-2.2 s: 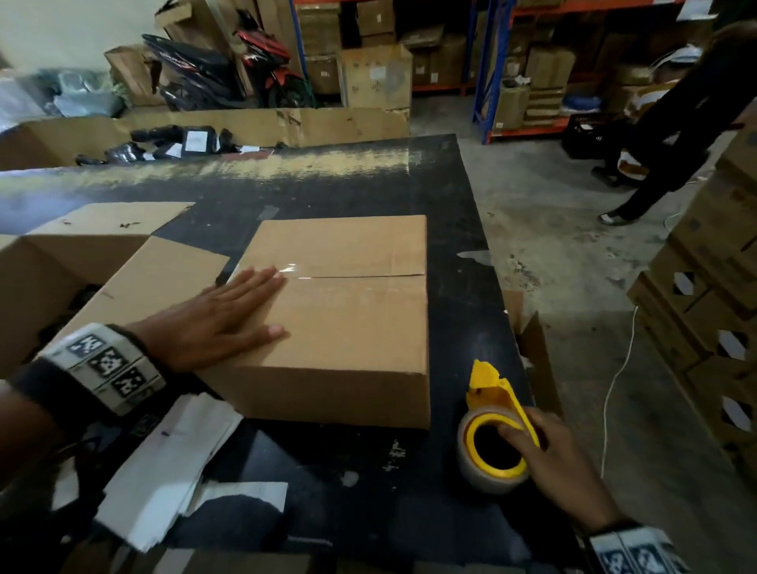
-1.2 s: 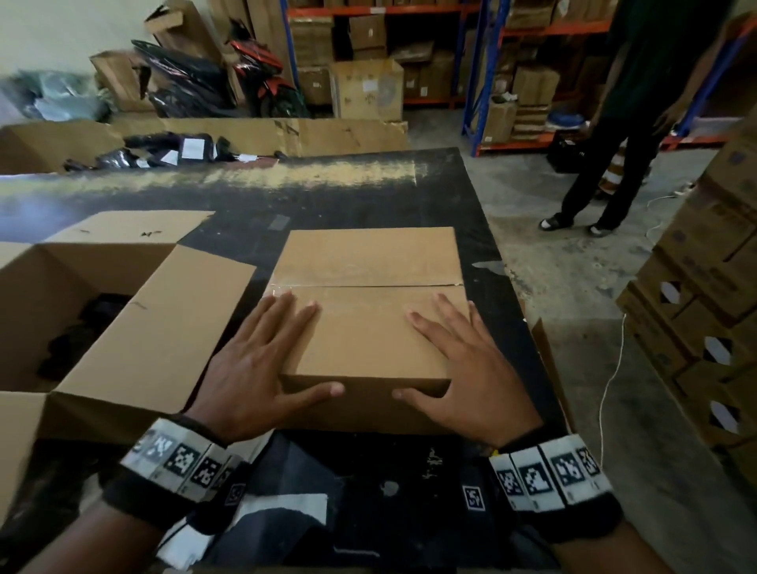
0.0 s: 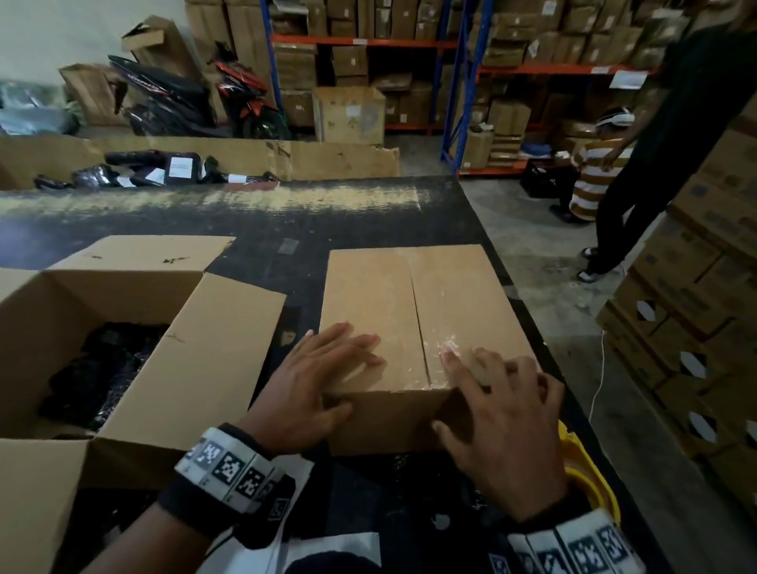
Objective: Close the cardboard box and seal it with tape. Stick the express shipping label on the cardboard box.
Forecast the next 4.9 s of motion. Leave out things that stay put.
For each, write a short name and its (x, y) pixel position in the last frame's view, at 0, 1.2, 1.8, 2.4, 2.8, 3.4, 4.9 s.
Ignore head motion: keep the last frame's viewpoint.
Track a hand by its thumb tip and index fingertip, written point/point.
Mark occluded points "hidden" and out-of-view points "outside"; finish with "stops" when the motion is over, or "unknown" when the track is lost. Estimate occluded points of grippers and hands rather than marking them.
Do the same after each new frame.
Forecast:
white shipping label: hidden (248, 533) (234, 548) (234, 549) (244, 543) (238, 567) (283, 565)
stack of white shipping labels: (263, 527) (255, 511) (247, 519) (246, 518) (261, 492) (261, 492) (181, 547)
left hand: (354, 404)/(381, 355) (240, 504)/(226, 477) (207, 509)/(212, 480) (216, 516)/(211, 493) (223, 525)/(227, 491) (216, 551)/(230, 479) (209, 514)/(208, 503)
right hand: (431, 435)/(450, 360) (390, 422)/(392, 322) (391, 421)/(391, 324) (389, 421)/(392, 322) (390, 421)/(392, 322) (388, 420)/(393, 323) (293, 519)/(278, 524)

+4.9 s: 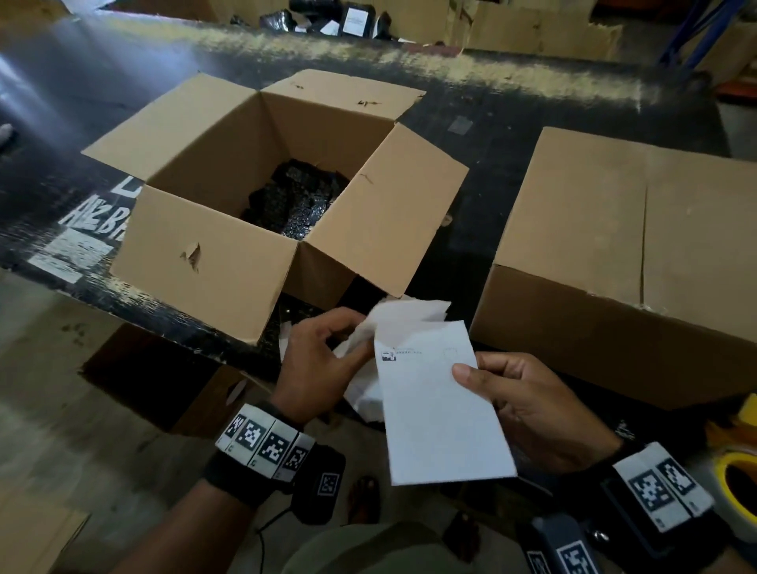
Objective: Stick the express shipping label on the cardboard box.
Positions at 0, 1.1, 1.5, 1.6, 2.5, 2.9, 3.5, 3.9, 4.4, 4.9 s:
white shipping label: (440, 402) (511, 415) (509, 391) (516, 383) (551, 356) (559, 357) (627, 336) (617, 378) (501, 302) (410, 281)
white label backing paper: hidden hidden hidden hidden hidden hidden hidden hidden (655, 352) outside
stack of white shipping labels: (373, 349) (393, 363) (403, 359) (440, 390) stops
left hand: (382, 337)/(381, 329) (387, 342)/(385, 327) (390, 335)/(381, 316) (412, 332)/(413, 328) (518, 308)/(524, 303) (525, 306)/(539, 306) (574, 310)/(536, 266) (612, 345)/(589, 300) (440, 288)/(451, 270) (345, 244)/(350, 225)
right hand: (461, 371)/(437, 370) (547, 390)/(506, 376) (550, 381)/(527, 371) (559, 381)/(536, 366) (688, 305)/(682, 279) (689, 307)/(689, 281) (662, 338)/(679, 295) (649, 344)/(651, 319) (668, 391)/(665, 359) (740, 427)/(733, 405)

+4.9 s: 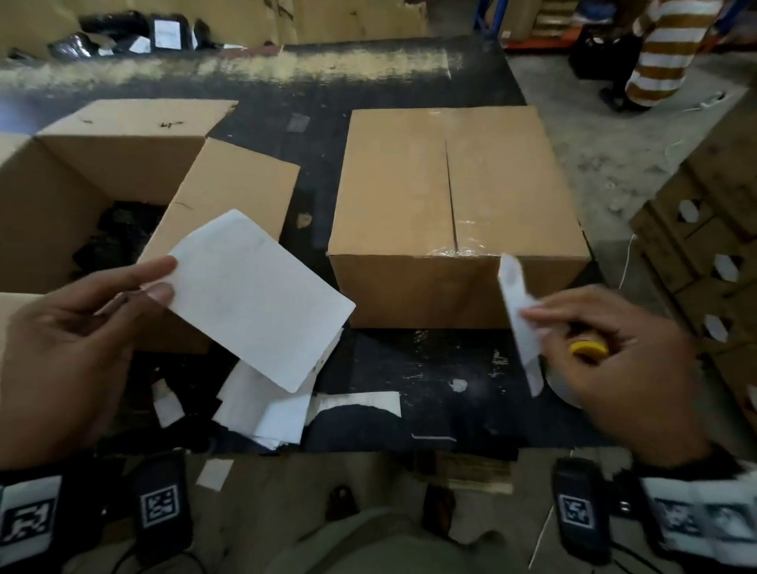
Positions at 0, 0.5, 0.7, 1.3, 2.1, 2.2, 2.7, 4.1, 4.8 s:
white shipping label: (254, 298) (340, 318) (362, 301) (344, 283) (414, 200) (414, 196) (407, 129) (396, 171) (396, 171)
white label backing paper: (520, 322) (431, 351) (453, 368) stops
left hand: (155, 286)/(164, 262) (260, 302)/(269, 273) (281, 284)/(292, 252) (314, 251)/(316, 215) (335, 229)/(320, 179) (340, 218)/(343, 179) (369, 131)/(365, 65) (374, 176)/(375, 139) (383, 200)/(379, 156)
right hand: (541, 330)/(532, 314) (441, 375)/(435, 365) (474, 319)/(471, 313) (371, 310)/(372, 296) (458, 193)/(484, 169) (459, 190)/(473, 165) (450, 144)/(448, 80) (417, 177)/(424, 146) (398, 181)/(397, 143)

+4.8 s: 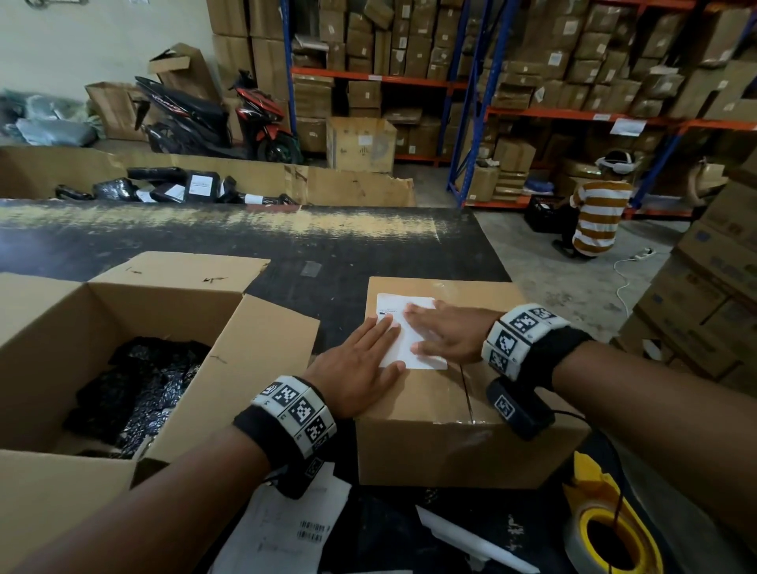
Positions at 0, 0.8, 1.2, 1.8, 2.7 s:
left hand: (402, 362)/(396, 320) (406, 367)/(406, 327) (398, 404)/(393, 353) (409, 351)/(414, 309) (418, 391)/(396, 335)
right hand: (414, 345)/(410, 309) (423, 447)/(434, 360) (429, 432)/(436, 360) (430, 430)/(438, 358) (523, 399)/(520, 353)

